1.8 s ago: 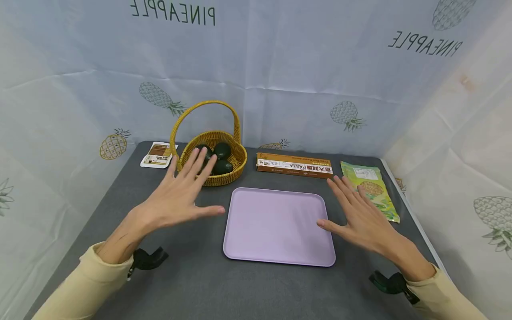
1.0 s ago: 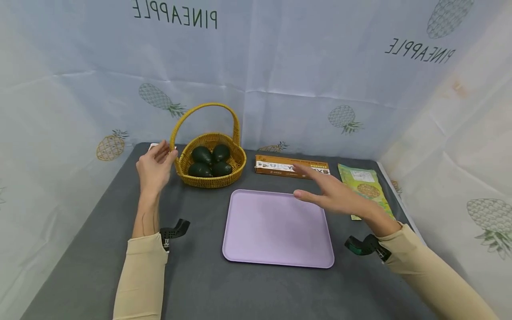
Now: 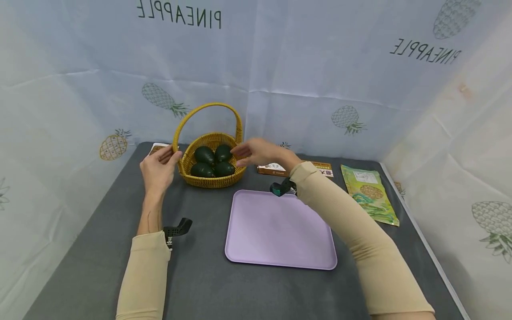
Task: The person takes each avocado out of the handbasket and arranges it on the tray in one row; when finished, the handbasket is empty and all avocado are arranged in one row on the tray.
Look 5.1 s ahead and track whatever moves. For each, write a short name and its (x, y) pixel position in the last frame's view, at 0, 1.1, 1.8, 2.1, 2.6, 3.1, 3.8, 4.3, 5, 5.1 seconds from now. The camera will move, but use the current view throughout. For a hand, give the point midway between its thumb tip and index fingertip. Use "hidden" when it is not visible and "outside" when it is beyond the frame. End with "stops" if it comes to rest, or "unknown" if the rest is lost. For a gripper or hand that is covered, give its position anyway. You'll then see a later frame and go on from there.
dark green avocado: (224, 169) (221, 166) (226, 161) (237, 167) (250, 209) (249, 215) (248, 216) (245, 217) stops
right hand: (232, 158) (216, 166) (221, 161) (232, 167) (245, 211) (243, 219) (243, 220) (241, 220) stops

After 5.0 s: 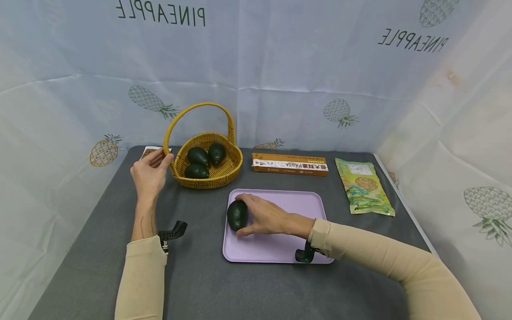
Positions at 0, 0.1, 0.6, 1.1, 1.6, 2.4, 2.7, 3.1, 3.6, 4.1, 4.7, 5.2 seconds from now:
dark green avocado: (216, 153) (216, 153) (216, 153) (216, 153) (215, 153) (233, 148) (256, 170) (267, 204) (265, 217) stops
right hand: (235, 218) (233, 217) (223, 163) (209, 144) (208, 152) (228, 153) (251, 174) (261, 207) (260, 220) stops

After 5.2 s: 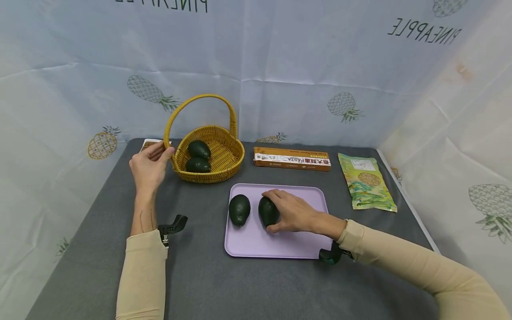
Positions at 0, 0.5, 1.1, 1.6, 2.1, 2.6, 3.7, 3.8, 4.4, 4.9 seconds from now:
dark green avocado: (199, 149) (199, 149) (199, 149) (199, 149) (199, 149) (200, 150) (223, 142) (233, 142) (293, 191) (296, 212)
right hand: (264, 214) (263, 214) (248, 186) (211, 136) (191, 141) (192, 152) (218, 145) (228, 145) (289, 194) (293, 215)

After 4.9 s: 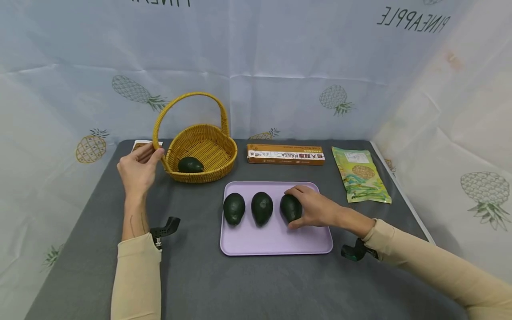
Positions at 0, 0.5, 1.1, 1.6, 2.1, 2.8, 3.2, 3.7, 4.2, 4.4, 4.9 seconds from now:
dark green avocado: (190, 165) (190, 165) (190, 165) (190, 165) (190, 165) (190, 165) (190, 165) (187, 165) (201, 152) (226, 140) (304, 173)
right hand: (287, 212) (283, 212) (282, 211) (283, 213) (280, 210) (198, 152) (180, 158) (182, 166) (198, 152) (223, 141) (304, 175)

